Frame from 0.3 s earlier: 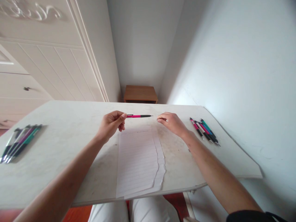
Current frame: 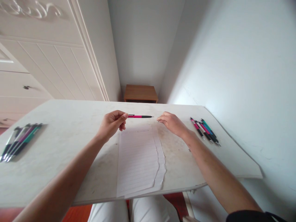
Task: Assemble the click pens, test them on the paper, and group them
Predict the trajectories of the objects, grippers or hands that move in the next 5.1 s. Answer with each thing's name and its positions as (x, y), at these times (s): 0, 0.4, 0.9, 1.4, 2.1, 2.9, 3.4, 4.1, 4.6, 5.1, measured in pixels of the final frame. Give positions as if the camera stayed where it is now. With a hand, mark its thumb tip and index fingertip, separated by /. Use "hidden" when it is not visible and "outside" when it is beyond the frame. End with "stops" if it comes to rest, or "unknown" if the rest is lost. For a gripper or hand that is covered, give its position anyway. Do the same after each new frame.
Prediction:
left hand: (129, 115)/(126, 121) (130, 115)/(127, 120) (129, 115)/(128, 120) (133, 118)/(132, 121) (135, 120)/(131, 112) (136, 122)/(133, 120) (136, 122)/(132, 117) (136, 124)/(133, 114) (129, 116)/(128, 127) (133, 120)/(132, 123)
right hand: (160, 121)/(155, 122) (160, 122)/(155, 122) (159, 112)/(156, 114) (152, 116)/(151, 126) (153, 115)/(153, 125) stops

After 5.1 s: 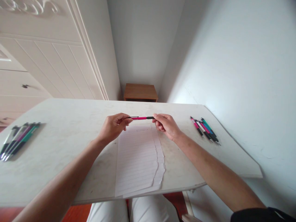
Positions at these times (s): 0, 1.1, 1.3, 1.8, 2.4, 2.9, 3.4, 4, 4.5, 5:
pink pen barrel: (136, 118) (136, 118) (136, 119) (136, 119) (132, 117) (130, 114) (133, 117) (132, 122) (131, 123) (135, 123)
black pen grip section: (151, 118) (151, 118) (150, 118) (150, 118) (153, 115) (157, 114) (158, 114) (158, 113) (158, 114) (151, 121)
thin ink refill: hidden hidden hidden hidden (145, 115) (149, 114) (151, 113) (151, 113) (150, 114) (144, 121)
left hand: (132, 119)/(131, 122) (134, 121)/(131, 118) (130, 116)/(127, 127) (133, 119)/(130, 125) (126, 113)/(125, 126) (124, 112)/(125, 122) (127, 118)/(128, 119) (128, 120)/(132, 120) (129, 125)/(129, 124) (137, 125)/(138, 120)
right hand: (153, 114)/(153, 123) (153, 114)/(153, 123) (152, 115)/(153, 123) (153, 114)/(153, 123) (155, 112)/(156, 120) (160, 112)/(160, 118) (161, 111)/(161, 118) (161, 111)/(161, 117) (160, 111)/(160, 118) (154, 117)/(154, 124)

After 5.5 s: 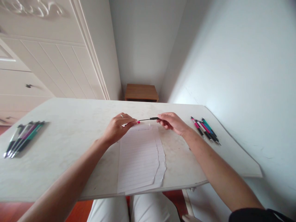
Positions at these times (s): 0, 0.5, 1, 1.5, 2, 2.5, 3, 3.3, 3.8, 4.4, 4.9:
black pen grip section: (154, 118) (165, 115) (165, 121) (164, 121) stops
thin ink refill: (145, 120) (148, 121) (149, 125) (147, 126) (149, 124) (149, 123) (148, 126) (149, 129) stops
left hand: (137, 123)/(139, 122) (136, 123)/(139, 123) (139, 127)/(140, 127) (138, 127)/(140, 127) (138, 126)/(140, 126) (138, 125)/(140, 126) (139, 128)/(140, 128) (139, 131)/(141, 128) (136, 122)/(136, 119) (134, 125)/(134, 122) (140, 131)/(139, 132)
right hand: (157, 116)/(157, 122) (167, 113)/(168, 118) (167, 122)/(167, 121) (167, 124)/(164, 120) (158, 126)/(157, 122) (158, 124)/(159, 125) (164, 126)/(162, 126) (163, 127)/(162, 126) (162, 120)/(162, 121) (163, 125)/(163, 126) (165, 128)/(163, 127)

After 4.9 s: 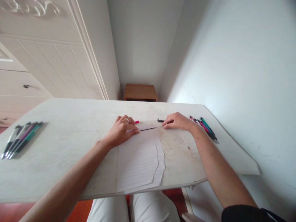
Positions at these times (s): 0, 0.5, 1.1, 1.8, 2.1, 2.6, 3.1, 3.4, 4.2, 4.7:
thin ink refill: (148, 129) (147, 129) (147, 129) (147, 126) (147, 125) (147, 125) (148, 124) (148, 125) (148, 123) (152, 117)
left hand: (139, 131)/(139, 132) (139, 129)/(137, 130) (136, 129)/(136, 131) (136, 125)/(136, 127) (136, 125)/(136, 127) (136, 125)/(137, 127) (137, 123)/(137, 126) (138, 124)/(138, 127) (137, 123)/(137, 124) (137, 123)/(138, 121)
right hand: (164, 128)/(162, 127) (162, 125)/(162, 126) (162, 125)/(161, 127) (162, 124)/(161, 126) (162, 124)/(161, 126) (160, 125)/(160, 127) (158, 124)/(159, 125) (157, 125)/(157, 126) (154, 125)/(154, 124) (157, 116)/(157, 118)

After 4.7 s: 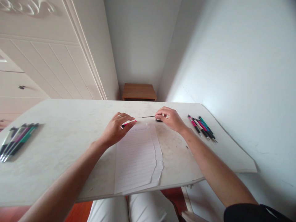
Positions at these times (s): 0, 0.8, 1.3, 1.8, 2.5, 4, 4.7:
pink pen barrel: (129, 124) (130, 124) (132, 120) (134, 121) (135, 121) (137, 123) (133, 119)
thin ink refill: (150, 117) (156, 127) (152, 127) (152, 127) (152, 127) hidden (157, 127)
small white click mechanism piece: (147, 124) (147, 124) (147, 124) (146, 124) (147, 118) (142, 122) (137, 117)
right hand: (155, 116)/(155, 118) (162, 126)/(161, 126) (151, 123)/(148, 122) (148, 124)/(144, 125) (148, 119)/(147, 121) (145, 122)/(144, 123) (162, 126)/(160, 126)

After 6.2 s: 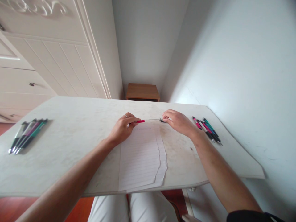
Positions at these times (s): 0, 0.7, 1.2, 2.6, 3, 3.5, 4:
thin ink refill: (156, 120) (153, 122) (152, 123) (151, 122) (150, 124) (149, 122) (150, 121)
right hand: (165, 119)/(163, 121) (160, 121)/(159, 124) (157, 122)/(157, 124) (155, 122)/(155, 124) (154, 123)/(154, 126) (154, 123)/(153, 125) (161, 114)/(157, 113)

